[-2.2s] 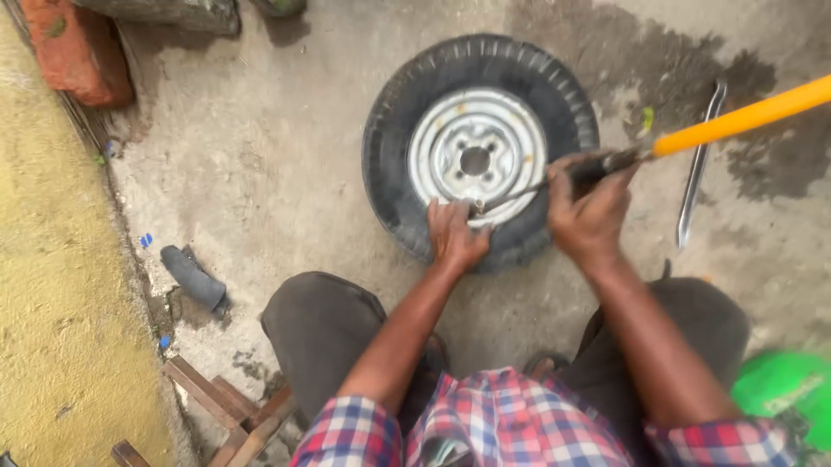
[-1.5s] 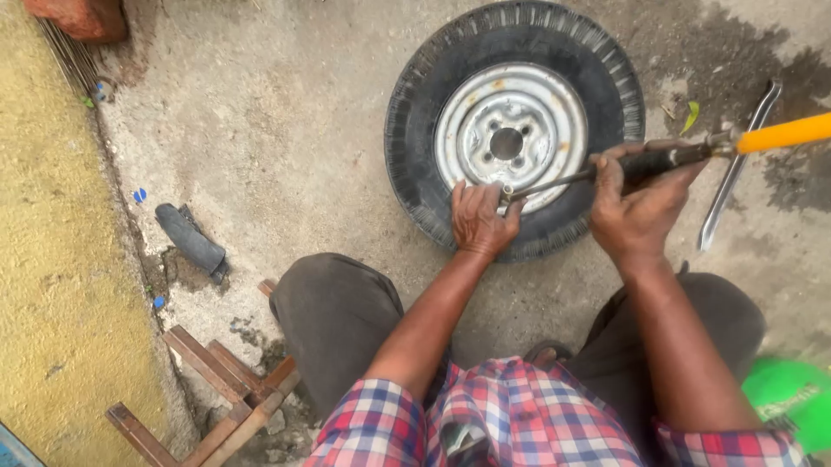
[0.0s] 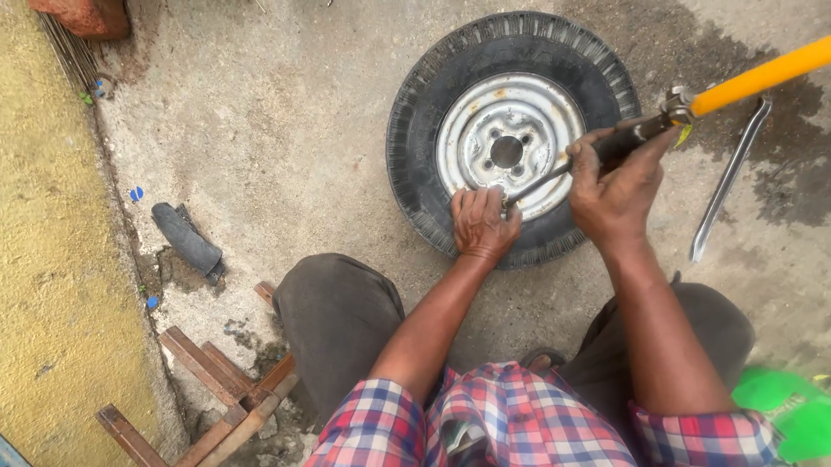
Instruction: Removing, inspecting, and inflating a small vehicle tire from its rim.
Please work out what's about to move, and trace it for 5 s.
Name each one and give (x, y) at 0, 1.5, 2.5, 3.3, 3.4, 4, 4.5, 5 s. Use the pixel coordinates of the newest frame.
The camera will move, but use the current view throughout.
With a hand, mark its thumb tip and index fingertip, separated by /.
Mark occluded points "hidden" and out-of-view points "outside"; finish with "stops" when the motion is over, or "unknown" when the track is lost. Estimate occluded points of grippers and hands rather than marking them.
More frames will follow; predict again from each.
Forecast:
tire inflator with orange air hose: (682, 112) (665, 108) (671, 80) (649, 111) (661, 98) (656, 122) (654, 119) (643, 125)
right hand: (587, 139)/(623, 124) (664, 131)/(590, 134) (673, 116)/(598, 116) (659, 131)/(588, 128) (660, 129)/(594, 126) (658, 148)/(589, 139) (652, 144)/(587, 138) (666, 148)/(592, 136)

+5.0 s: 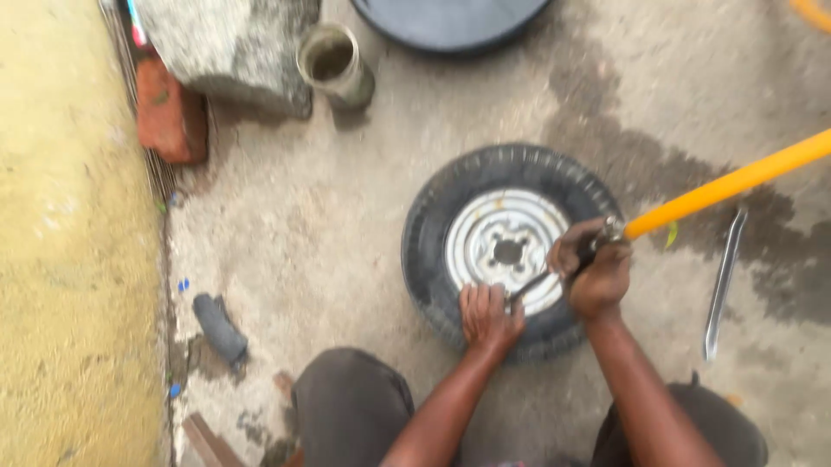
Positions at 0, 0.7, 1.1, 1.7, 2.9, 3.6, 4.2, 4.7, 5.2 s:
tire inflator with orange air hose: (619, 232) (618, 235) (610, 250) (610, 236) (602, 241) (619, 243) (600, 237) (588, 243) (580, 247)
right hand: (630, 253)/(573, 241) (631, 258)/(569, 250) (627, 272)/(566, 261) (624, 258)/(565, 252) (586, 257)/(562, 253) (546, 256)/(565, 255) (540, 251)/(556, 248) (539, 258)/(550, 257) (533, 262)/(543, 260)

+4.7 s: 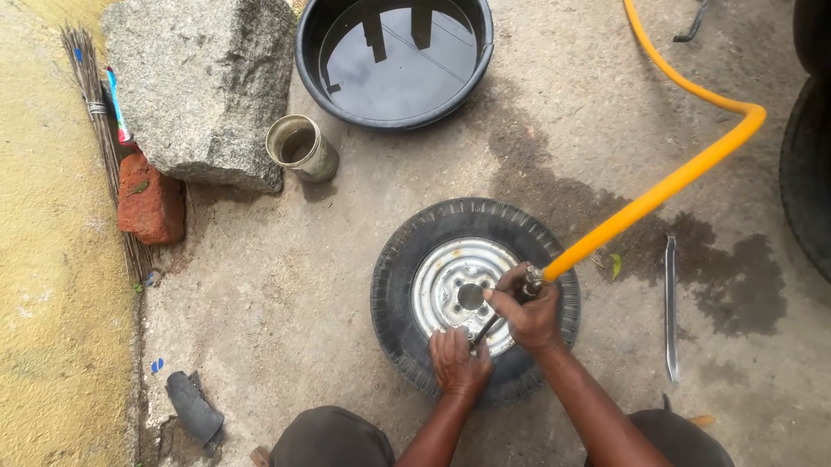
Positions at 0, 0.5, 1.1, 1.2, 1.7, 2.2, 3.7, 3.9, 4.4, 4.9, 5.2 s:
tire inflator with orange air hose: (539, 276) (532, 281) (531, 278) (544, 278) (541, 283) (546, 279) (566, 280) (566, 281) (553, 274) (552, 291) (559, 285)
right hand: (492, 293)/(501, 291) (488, 298)/(497, 295) (485, 295)/(493, 294) (493, 294)/(501, 293) (493, 297)/(501, 297) (497, 295)/(506, 290) (500, 292)/(512, 289) (499, 291)/(512, 288) (507, 276)/(506, 290) stops

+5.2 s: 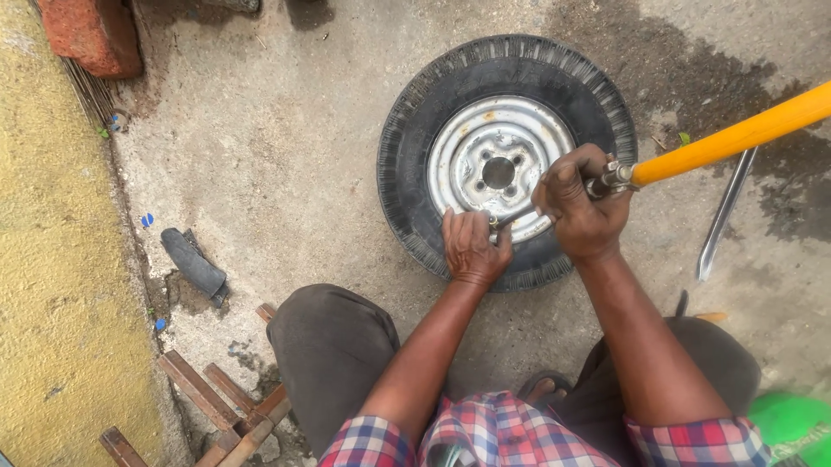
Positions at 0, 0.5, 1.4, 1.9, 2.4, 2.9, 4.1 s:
tire inflator with orange air hose: (623, 176) (602, 181) (612, 181) (623, 186) (624, 183) (640, 174) (637, 176)

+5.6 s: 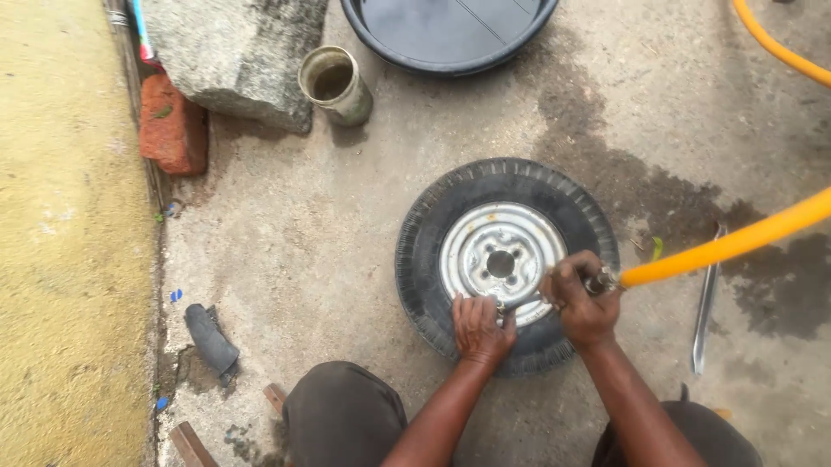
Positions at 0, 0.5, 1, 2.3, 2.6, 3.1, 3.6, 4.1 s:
tire inflator with orange air hose: (613, 279) (601, 272) stops

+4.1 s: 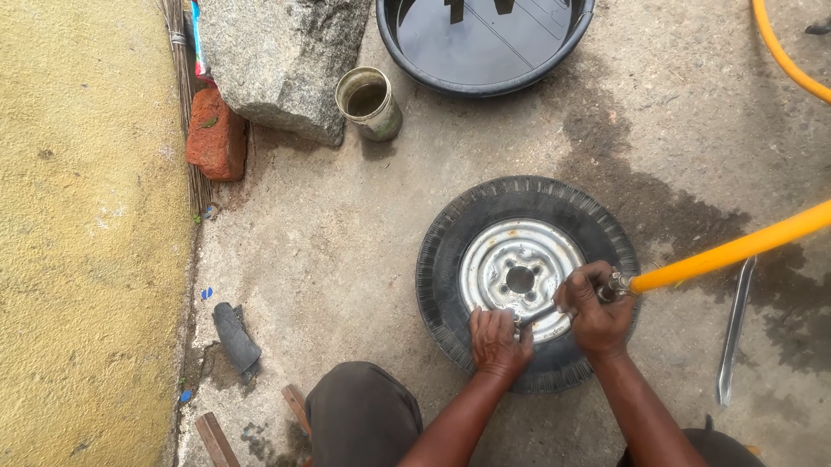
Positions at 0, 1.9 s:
tire inflator with orange air hose: (623, 285) (812, 320)
left hand: (525, 327)/(514, 323) (511, 314)/(510, 318)
right hand: (577, 277)/(572, 289) (728, 439)/(710, 436)

